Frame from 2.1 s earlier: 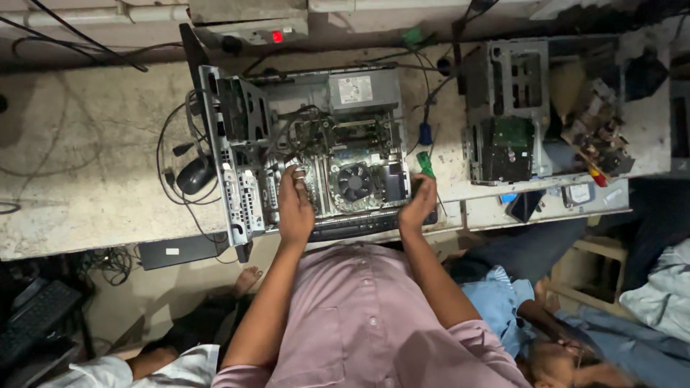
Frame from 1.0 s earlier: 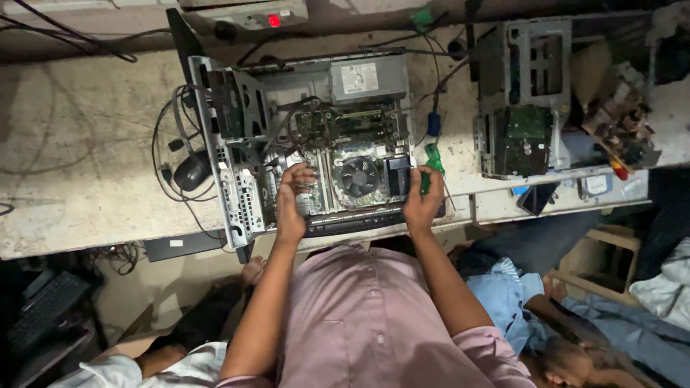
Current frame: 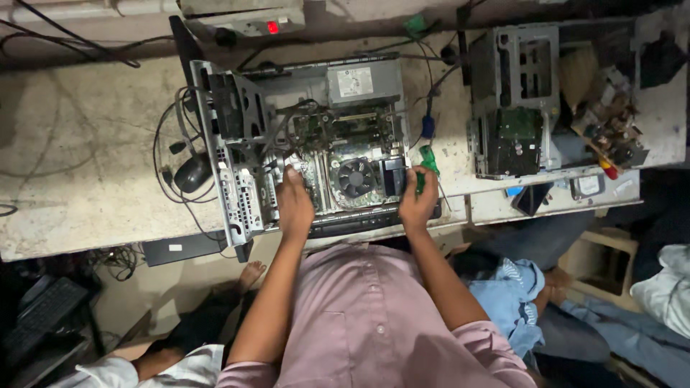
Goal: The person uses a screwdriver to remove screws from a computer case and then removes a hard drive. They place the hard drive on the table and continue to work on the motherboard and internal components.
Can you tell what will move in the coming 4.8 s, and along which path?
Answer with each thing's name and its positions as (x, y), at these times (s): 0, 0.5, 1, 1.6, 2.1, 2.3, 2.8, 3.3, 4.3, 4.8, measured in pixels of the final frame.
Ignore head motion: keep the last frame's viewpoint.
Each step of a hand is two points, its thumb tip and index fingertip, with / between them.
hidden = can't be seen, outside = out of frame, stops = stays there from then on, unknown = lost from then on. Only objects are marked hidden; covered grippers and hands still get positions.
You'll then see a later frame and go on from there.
green-handled long screwdriver: (419, 183) (420, 184) (420, 181) (426, 155) (431, 176) (441, 179) (447, 183) (435, 184) (463, 193) (468, 200)
black plastic fan shroud: (394, 177) (394, 177) (393, 178) (395, 176) (410, 177) stops
left hand: (292, 173)/(287, 166) (283, 168)/(290, 161) (288, 166)/(291, 160) (297, 167)/(300, 164) (296, 171)/(302, 170) (297, 169)/(300, 165) (308, 174)/(296, 170) (305, 175)/(298, 167) (310, 182)/(297, 169) (314, 186)/(300, 173)
right hand: (412, 171)/(413, 172) (413, 171)/(414, 172) (407, 171)/(416, 169) (380, 195)/(416, 152) (424, 189)/(430, 160) (432, 187)/(438, 161) (440, 189)/(441, 174) (423, 191)/(421, 188) (447, 195)/(468, 186) (453, 199)/(455, 195)

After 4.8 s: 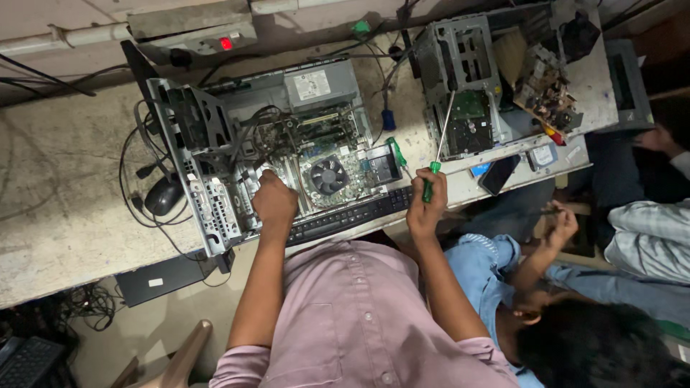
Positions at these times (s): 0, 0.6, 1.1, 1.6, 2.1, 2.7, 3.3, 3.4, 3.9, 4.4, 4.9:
green-handled long screwdriver: (431, 177) (421, 179) (408, 174) (405, 175) (404, 179) (403, 178) (395, 176) (394, 175) (388, 173) (390, 174) (397, 181)
left hand: (287, 190)/(271, 179) (283, 182)/(269, 177) (281, 178)/(273, 175) (299, 142)/(280, 121) (305, 128)/(290, 121) (299, 128)/(284, 120) (291, 123)/(288, 111) (290, 122)/(288, 110) (314, 150)/(289, 121) (337, 196)/(325, 160) (338, 195)/(324, 159)
right hand: (418, 178)/(419, 174) (391, 192)/(415, 174) (382, 188)/(402, 170) (382, 188)/(402, 164) (381, 187)/(401, 165) (383, 185)/(400, 164) (370, 187)/(392, 160) (370, 181)/(386, 158) (374, 183)/(385, 161) (369, 181)/(384, 161) (369, 189)/(393, 164)

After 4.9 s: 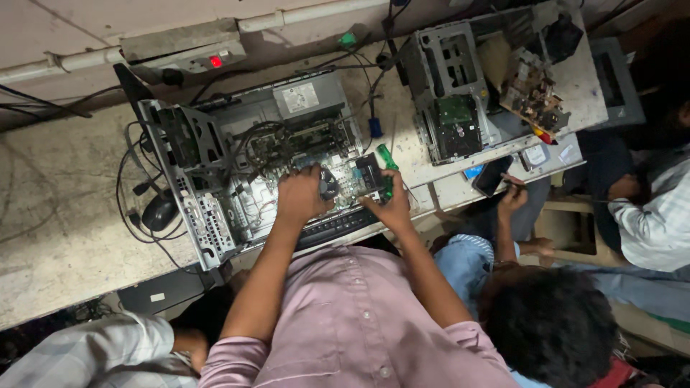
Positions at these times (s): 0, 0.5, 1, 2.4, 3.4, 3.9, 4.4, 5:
green-handled long screwdriver: (388, 188) (414, 184) (351, 157) (420, 196) (408, 180) (405, 181) (411, 191) (393, 163)
right hand: (361, 196)/(383, 172) (389, 191)/(406, 171) (345, 197)/(345, 167) (418, 194)/(419, 191) (407, 178)/(407, 177) (405, 181)/(405, 179) (413, 190)/(411, 188) (402, 177)/(403, 161)

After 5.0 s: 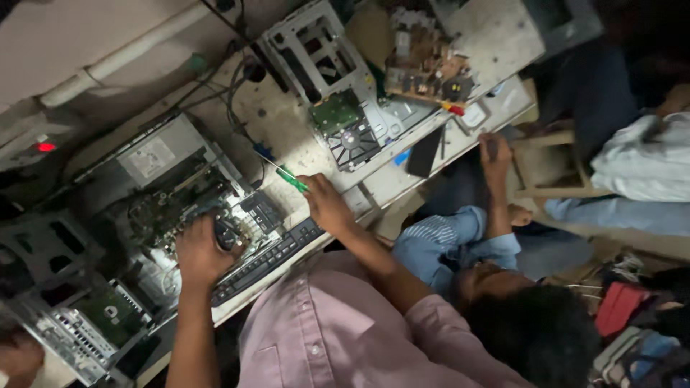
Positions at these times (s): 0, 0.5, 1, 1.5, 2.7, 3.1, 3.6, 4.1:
green-handled long screwdriver: (293, 181) (300, 189) (304, 203) stops
black smartphone: (425, 152) (425, 152) (423, 154) (425, 152) (425, 154) (425, 152) (432, 146) (381, 126)
left hand: (244, 244)/(213, 214) (247, 240)/(215, 208) (248, 240)/(217, 207) (249, 240)/(217, 206) (248, 242)/(218, 206) (247, 241)/(217, 207) (241, 236)/(214, 204) (245, 238)/(202, 205)
right hand: (306, 194)/(300, 177) (296, 204)/(297, 177) (402, 175)/(424, 157) (405, 163)/(438, 149) (413, 166)/(430, 151) (401, 161)/(445, 148) (403, 149)/(438, 148) (363, 162)/(395, 130)

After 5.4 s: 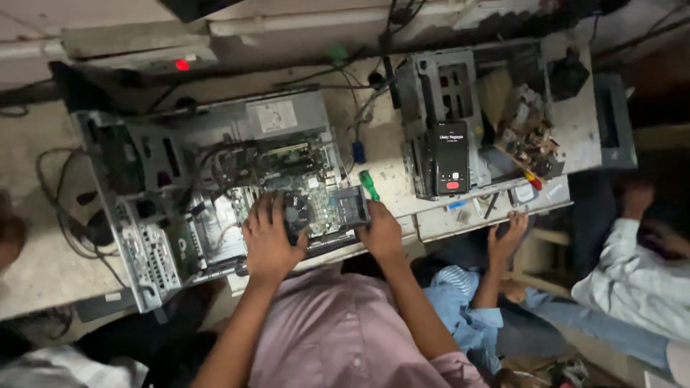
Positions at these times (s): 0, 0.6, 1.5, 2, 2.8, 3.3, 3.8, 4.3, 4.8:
left hand: (305, 232)/(277, 192) (261, 216)/(237, 198) (244, 225)/(235, 222) (248, 225)/(231, 217) (251, 225)/(229, 216) (254, 226)/(228, 213) (256, 223)/(224, 204) (246, 185)/(234, 175) (244, 192)/(239, 180)
right hand: (361, 225)/(369, 202) (358, 220)/(362, 199) (296, 240)/(288, 215) (314, 236)/(312, 224) (286, 247)/(289, 226) (265, 235)/(272, 201) (263, 204)/(266, 186) (281, 174)/(283, 171) (278, 188)/(278, 185)

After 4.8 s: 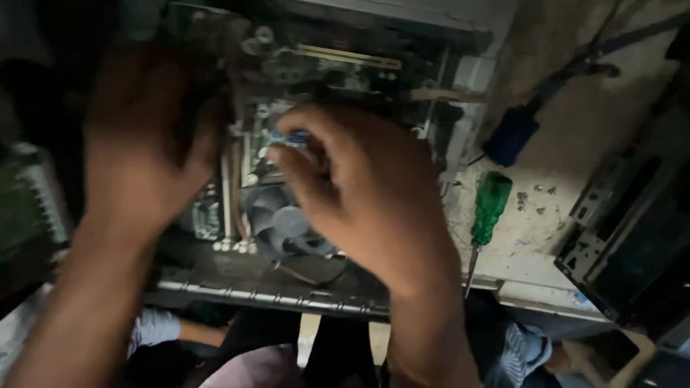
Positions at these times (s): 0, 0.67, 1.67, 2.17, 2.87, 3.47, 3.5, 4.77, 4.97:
left hand: (208, 114)/(198, 81) (203, 106)/(194, 82) (184, 108)/(182, 83) (183, 114)/(191, 81) (205, 114)/(210, 96) (193, 106)/(195, 79) (189, 104)/(190, 77) (200, 108)/(181, 87) (202, 115)/(183, 89)
right hand: (272, 148)/(281, 136) (287, 151)/(299, 98) (310, 126)/(320, 67) (318, 127)/(319, 70) (316, 139)/(331, 62) (300, 143)/(329, 57) (298, 139)/(325, 53) (283, 150)/(295, 111) (275, 152)/(302, 159)

